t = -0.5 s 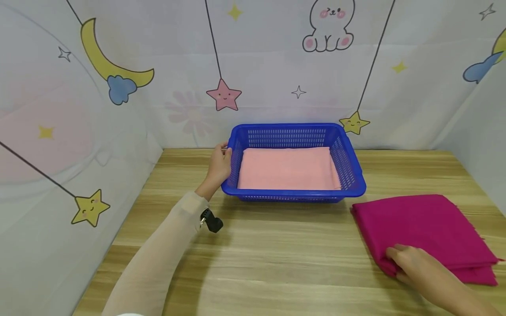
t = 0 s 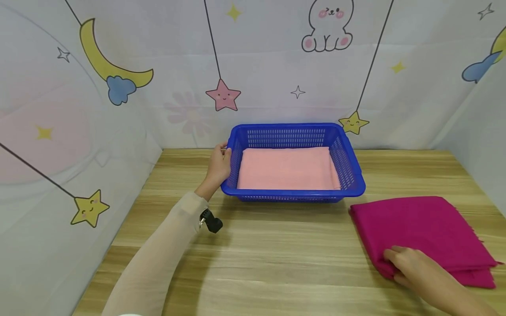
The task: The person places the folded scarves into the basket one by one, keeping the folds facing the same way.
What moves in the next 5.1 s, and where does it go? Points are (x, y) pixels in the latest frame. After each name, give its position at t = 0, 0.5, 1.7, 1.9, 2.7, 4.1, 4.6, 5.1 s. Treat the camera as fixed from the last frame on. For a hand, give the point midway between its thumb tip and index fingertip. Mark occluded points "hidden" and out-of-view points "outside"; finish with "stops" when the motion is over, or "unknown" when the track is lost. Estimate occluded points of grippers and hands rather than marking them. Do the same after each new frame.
folded magenta scarf: (421, 235) (419, 238) (415, 242) (412, 244) (409, 246) (402, 250) (399, 251) (396, 252)
right hand: (383, 269) (381, 270) (373, 272) (371, 273) (368, 275) (358, 278) (354, 278) (349, 280)

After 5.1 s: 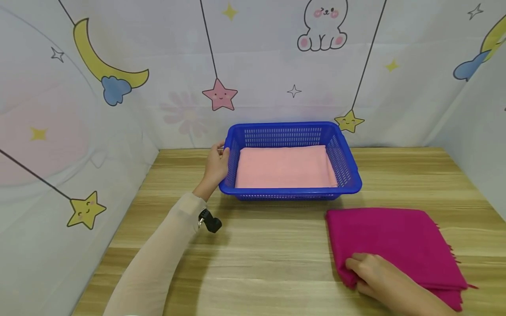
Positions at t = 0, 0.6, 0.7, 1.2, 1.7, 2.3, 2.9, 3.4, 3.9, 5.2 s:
folded magenta scarf: (392, 248) (388, 249) (388, 249) (385, 250) (381, 251) (380, 252) (377, 253) (375, 254) (371, 254) (364, 256)
right hand: (347, 276) (343, 277) (342, 277) (338, 278) (335, 280) (333, 280) (330, 280) (327, 280) (323, 281) (315, 281)

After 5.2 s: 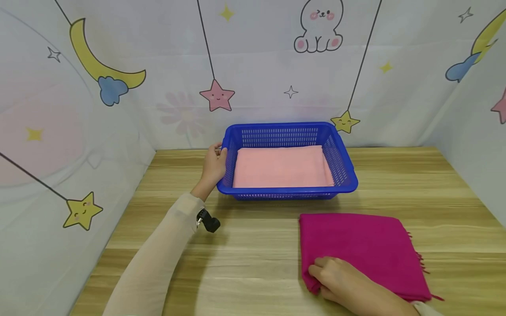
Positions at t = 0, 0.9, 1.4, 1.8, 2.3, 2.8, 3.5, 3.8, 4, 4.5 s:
folded magenta scarf: (361, 254) (350, 256) (345, 256) (339, 257) (333, 258) (329, 259) (324, 260) (322, 260) (320, 260) (318, 261)
right hand: (313, 280) (303, 283) (297, 285) (291, 286) (286, 290) (282, 290) (277, 292) (275, 294) (273, 295) (270, 293)

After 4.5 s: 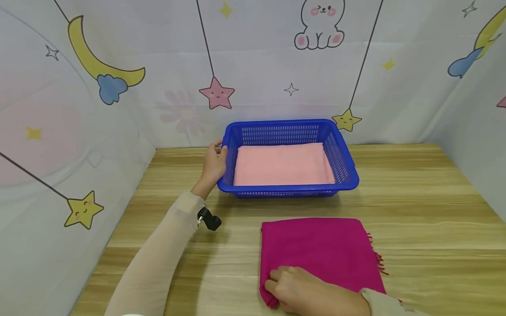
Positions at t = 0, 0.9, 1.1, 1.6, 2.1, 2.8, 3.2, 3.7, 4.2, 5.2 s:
folded magenta scarf: (319, 259) (314, 260) (313, 260) (310, 261) (308, 262) (304, 262) stops
right hand: (271, 292) (259, 302) (257, 303) (254, 305) (252, 306) (251, 304) (249, 306) (247, 306) (250, 306) (274, 275)

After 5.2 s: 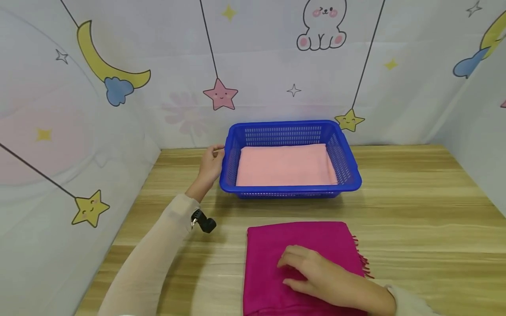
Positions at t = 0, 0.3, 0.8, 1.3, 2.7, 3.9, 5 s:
left hand: (220, 148) (217, 152) (216, 160) (216, 169) (236, 206) (244, 230) (248, 250)
right hand: (275, 275) (287, 259) (307, 240) (324, 226) (334, 226) (342, 244) (344, 250)

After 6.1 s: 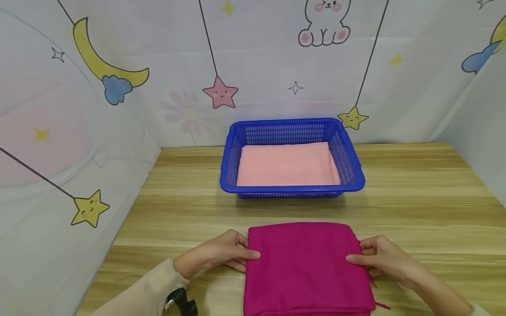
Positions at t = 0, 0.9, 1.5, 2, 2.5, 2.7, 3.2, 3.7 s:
folded magenta scarf: (306, 267) (307, 266) (307, 265) (307, 264) (307, 263) (308, 262) (309, 260) (309, 255)
left hand: (254, 255) (256, 253) (255, 251) (254, 250) (254, 249) (253, 248) (253, 245) (250, 240)
right hand: (343, 258) (343, 256) (345, 255) (343, 252) (345, 251) (346, 250) (349, 247) (353, 242)

